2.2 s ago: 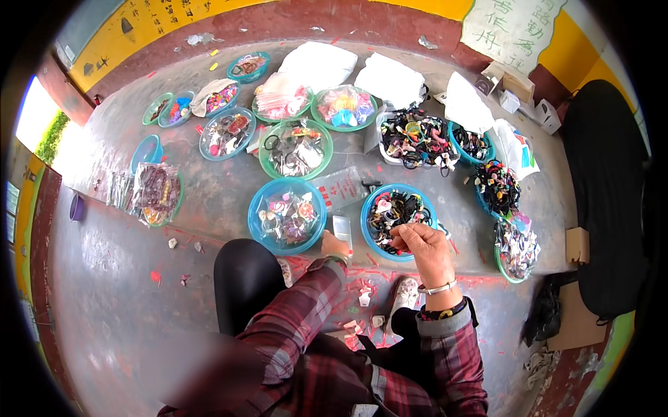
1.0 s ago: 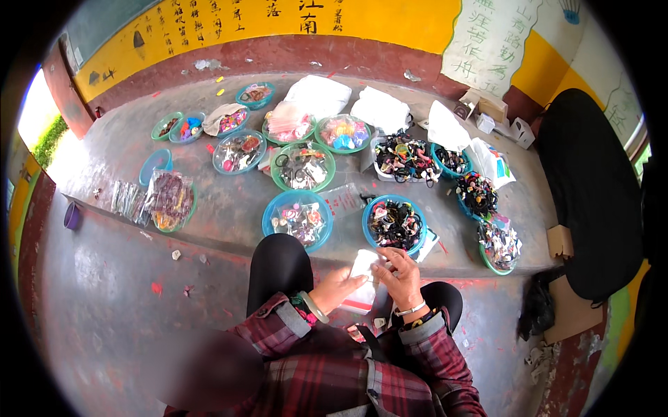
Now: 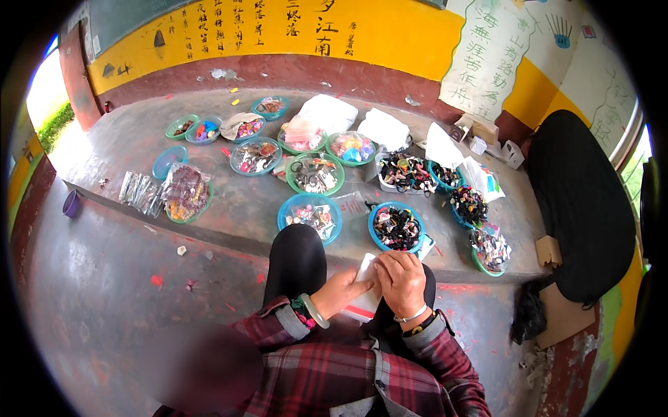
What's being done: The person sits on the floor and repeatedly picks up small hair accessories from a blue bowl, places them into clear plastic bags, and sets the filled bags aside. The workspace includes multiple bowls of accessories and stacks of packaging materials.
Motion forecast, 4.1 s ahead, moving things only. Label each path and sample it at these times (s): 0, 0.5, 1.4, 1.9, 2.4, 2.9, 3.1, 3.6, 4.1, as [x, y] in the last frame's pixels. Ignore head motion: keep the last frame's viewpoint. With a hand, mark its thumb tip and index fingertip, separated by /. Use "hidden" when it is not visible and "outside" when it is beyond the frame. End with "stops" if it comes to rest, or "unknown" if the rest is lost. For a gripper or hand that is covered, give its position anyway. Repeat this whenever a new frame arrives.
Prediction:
stack of clear plastic bags with red stripe: [364, 286] [365, 273] [351, 261] [347, 283] stops
left hand: [371, 284]/[375, 284] [371, 273]/[365, 280] [357, 265]/[349, 276] [350, 282]/[351, 283] [353, 284]/[352, 286] [355, 282]/[356, 283] [353, 280]/[354, 279] [353, 284]/[357, 281] [351, 280]/[356, 276]
right hand: [381, 267]/[383, 258] [378, 258]/[380, 249] [360, 251]/[362, 244] [356, 267]/[359, 257] [357, 269]/[358, 261] [363, 266]/[365, 260] [358, 270]/[359, 263] [361, 270]/[361, 262] [357, 275]/[355, 269]

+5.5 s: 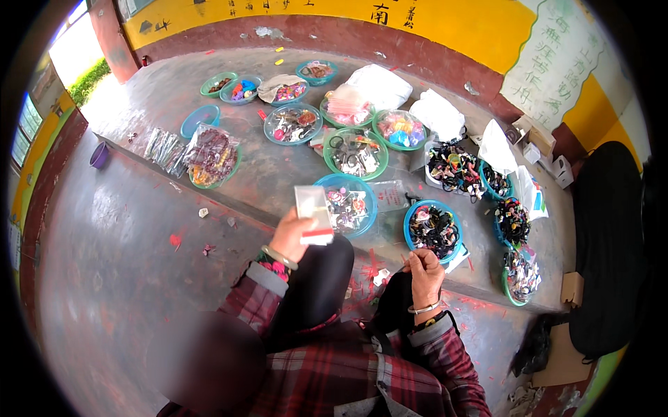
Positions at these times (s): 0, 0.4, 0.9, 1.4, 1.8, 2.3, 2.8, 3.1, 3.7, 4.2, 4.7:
stack of clear plastic bags with red stripe: [314, 215] [288, 214] [299, 207] stops
single clear plastic bag: [402, 265] [394, 266] [390, 264] [386, 256] [376, 267] [369, 272] [372, 270] [369, 271] [373, 269] stops
left hand: [315, 223]/[322, 206] [288, 217]/[289, 211] [286, 211]/[278, 204] [353, 240]/[360, 239] [363, 256]/[369, 259] [363, 259]/[366, 260] [365, 260]/[368, 262] [361, 261]/[364, 264] [369, 269]/[371, 268] stops
right hand: [412, 254]/[412, 255] [407, 254]/[407, 253] [403, 254]/[403, 254] [413, 247]/[409, 249] [399, 258]/[400, 254] [380, 266]/[381, 257] [386, 261]/[381, 262] [382, 269]/[377, 268] [382, 273]/[381, 270] [380, 274]/[385, 272] [379, 281]/[385, 279]

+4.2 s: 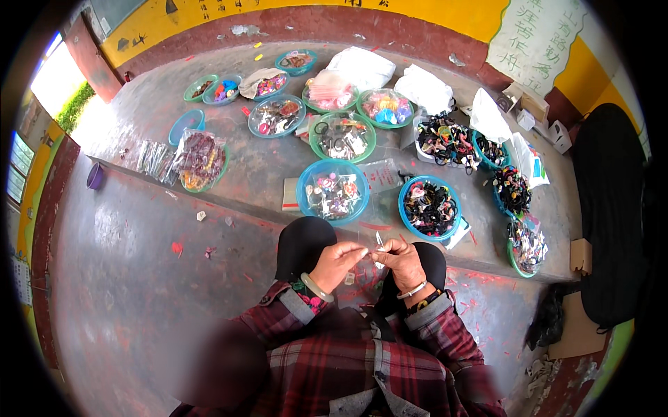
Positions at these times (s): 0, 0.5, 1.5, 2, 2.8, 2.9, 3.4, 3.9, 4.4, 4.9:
single clear plastic bag: [371, 250] [370, 253] [367, 252] [367, 249] [371, 243] [367, 240] [364, 238] [366, 252] [371, 248] [366, 253]
left hand: [363, 253]/[367, 252] [363, 256]/[369, 255] [363, 259]/[359, 261] [361, 255]/[363, 254] [362, 252]/[364, 247] [362, 248]/[360, 241] [364, 252]/[368, 250] [360, 257]/[361, 252] [356, 249]/[358, 246] [353, 246]/[360, 243]

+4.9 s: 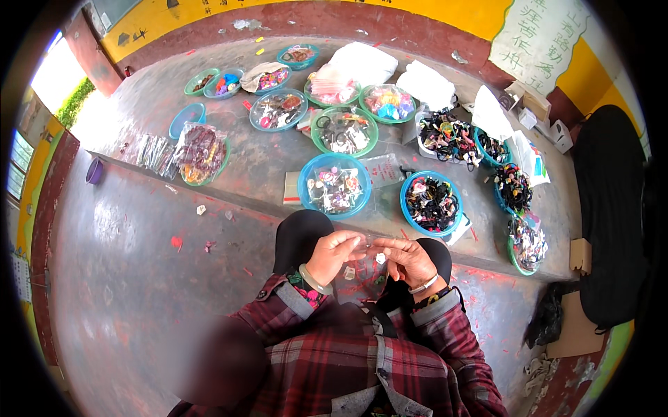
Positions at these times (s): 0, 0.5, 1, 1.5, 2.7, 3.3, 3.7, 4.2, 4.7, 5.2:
single clear plastic bag: [368, 247] [369, 249] [371, 250] [375, 248] [372, 253] [361, 252] [367, 252] [361, 255] [363, 220] [373, 229]
left hand: [355, 240]/[363, 237] [356, 242]/[365, 238] [361, 247]/[371, 239] [362, 250]/[369, 237] [359, 245]/[369, 237] [339, 237]/[351, 233] [354, 250]/[351, 228] [355, 251]/[360, 247] [355, 222]/[359, 219] [365, 229]/[366, 226]
right hand: [388, 250]/[377, 246] [386, 250]/[376, 251] [386, 255]/[375, 248] [387, 250]/[376, 247] [387, 252]/[369, 246] [383, 257]/[372, 243] [384, 255]/[382, 248] [362, 274]/[358, 259] [443, 212]/[441, 205] [427, 208]/[426, 200]

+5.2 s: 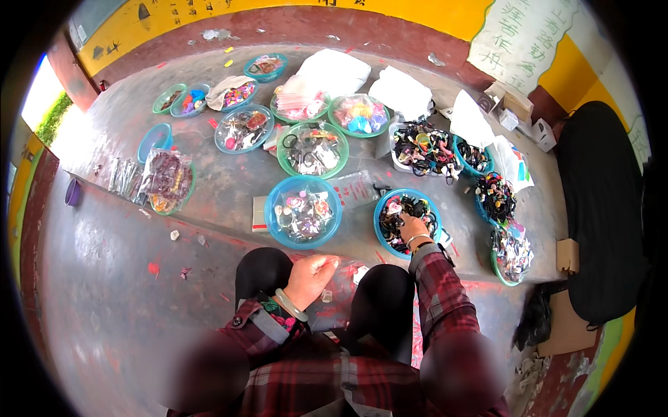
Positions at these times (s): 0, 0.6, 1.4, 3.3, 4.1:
single clear plastic bag: [342, 263] [344, 265] [346, 262] [353, 279] [352, 282]
black hair tie: hidden [423, 227] [431, 219] [366, 267] [360, 269]
left hand: [334, 265]/[336, 260] [335, 263]/[337, 259] [339, 263]/[337, 258] [345, 267]/[346, 264] [348, 273]/[350, 270]
right hand: [404, 227]/[403, 217] [426, 232]/[429, 225] [442, 217]/[437, 220] [374, 270]/[369, 272] [368, 269]/[364, 269]

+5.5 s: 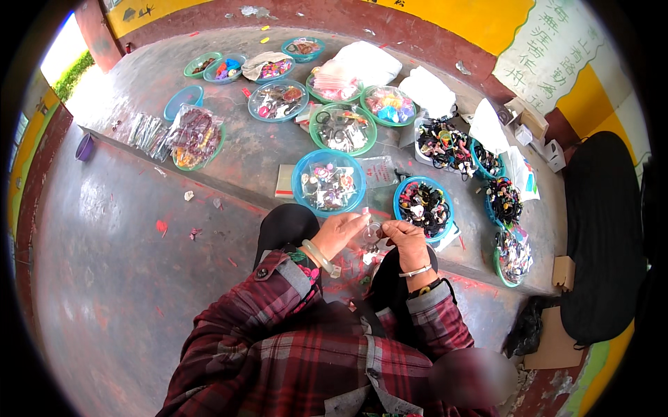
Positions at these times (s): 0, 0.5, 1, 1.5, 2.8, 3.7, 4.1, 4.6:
black hair tie: [375, 231] [374, 234] [370, 237] [366, 240] [361, 234] [365, 237] [363, 236] hidden
left hand: [363, 221]/[369, 223] [364, 224]/[368, 225] [363, 225]/[368, 225] [366, 227]/[369, 230] [352, 216]/[360, 216] [359, 220]/[367, 221] [357, 221]/[366, 219] [366, 236]/[372, 228]
right hand: [385, 225]/[381, 227] [389, 225]/[384, 225] [383, 225]/[379, 226] [378, 229]/[373, 228] [374, 232]/[376, 234] [382, 226]/[381, 231] [389, 223]/[390, 220] [375, 234]/[375, 227]

